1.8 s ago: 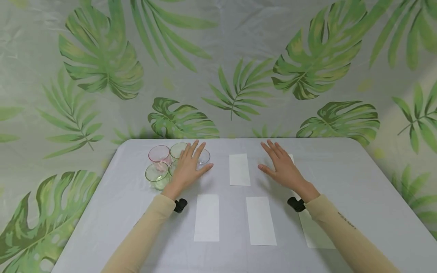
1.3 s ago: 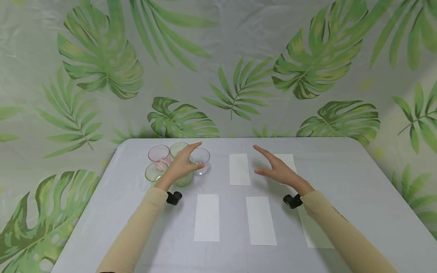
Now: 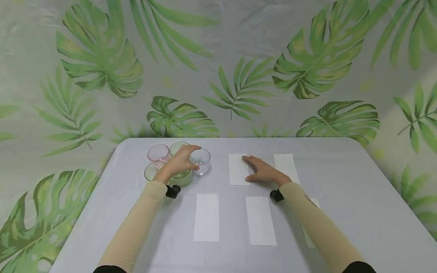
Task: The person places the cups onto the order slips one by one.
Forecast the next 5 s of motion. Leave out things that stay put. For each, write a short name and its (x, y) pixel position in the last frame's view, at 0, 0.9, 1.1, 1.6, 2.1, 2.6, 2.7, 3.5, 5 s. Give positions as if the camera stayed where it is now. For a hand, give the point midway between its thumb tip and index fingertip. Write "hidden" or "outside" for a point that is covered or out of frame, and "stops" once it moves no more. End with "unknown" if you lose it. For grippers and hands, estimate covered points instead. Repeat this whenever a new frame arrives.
clear glass cup: (200, 161) (220, 160) (226, 160) (237, 161) stops
left hand: (204, 157) (224, 156) (230, 156) (240, 155) (242, 157) (243, 156) (242, 156) (223, 154) (182, 168)
right hand: (247, 167) (247, 168) (247, 168) (248, 168) (247, 167) (247, 167) (247, 166) (255, 163) (290, 165)

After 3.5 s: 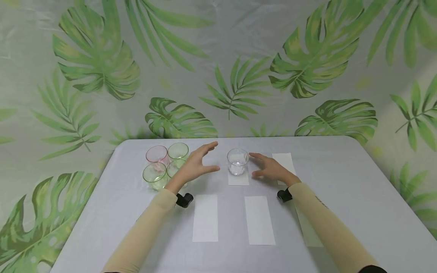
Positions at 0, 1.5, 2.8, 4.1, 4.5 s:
green glass cup: (178, 171) (179, 173) (203, 174) (271, 166) (283, 163)
left hand: (221, 155) (181, 168) (205, 170) (272, 162) (285, 158)
right hand: (254, 163) (288, 164) stops

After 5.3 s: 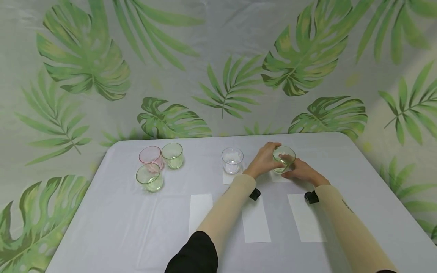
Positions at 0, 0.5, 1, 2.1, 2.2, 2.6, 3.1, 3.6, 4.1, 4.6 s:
left hand: (285, 154) (284, 154) (284, 153) (221, 153) (210, 157) (173, 167) (147, 173) (149, 175) (150, 175) (156, 176)
right hand: (282, 165) (283, 165) (283, 164) (295, 168) (295, 169) (300, 178) (304, 191) (308, 201) (309, 207) (308, 210)

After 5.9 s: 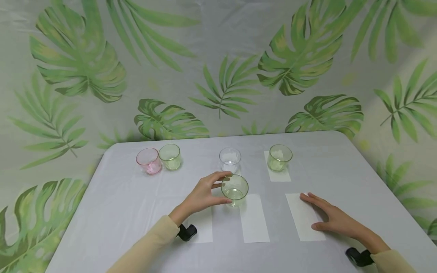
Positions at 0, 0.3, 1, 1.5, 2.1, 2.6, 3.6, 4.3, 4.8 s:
green glass cup: (234, 190) (253, 196) (295, 206) (308, 208) (311, 208) stops
left hand: (235, 187) (253, 192) (294, 202) (307, 204) (312, 202) (311, 202) (253, 178) (185, 158) (172, 151)
right hand: (306, 209) (306, 208) (308, 208) (307, 208) (311, 209) (311, 207) (315, 199) (291, 194) (266, 199)

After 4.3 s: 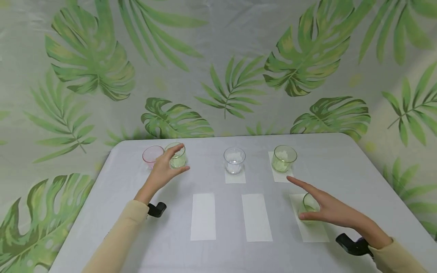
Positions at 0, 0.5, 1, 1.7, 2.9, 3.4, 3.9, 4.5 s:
green glass cup: (176, 155) (176, 155) (176, 155) (176, 155) (194, 172) (214, 184) (234, 194) (255, 207)
left hand: (190, 156) (178, 150) (179, 148) (179, 150) (197, 169) (216, 180) (236, 190) (257, 203)
right hand: (295, 195) (270, 199) (266, 206) (264, 210) (264, 212) unknown

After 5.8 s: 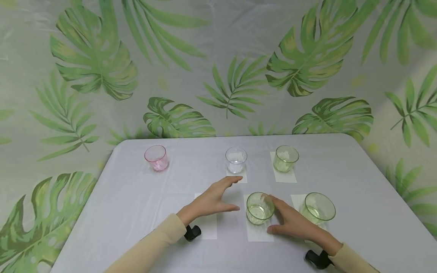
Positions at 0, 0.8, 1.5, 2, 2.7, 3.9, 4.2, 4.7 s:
pink glass cup: (156, 158) (156, 158) (156, 158) (156, 158) (156, 159) (169, 169) (173, 173) (182, 185)
left hand: (243, 192) (171, 157) (155, 153) (158, 153) (159, 155) (171, 166) (175, 170) (185, 181)
right hand: (268, 210) (261, 200) (227, 201) (211, 207) (213, 210) unknown

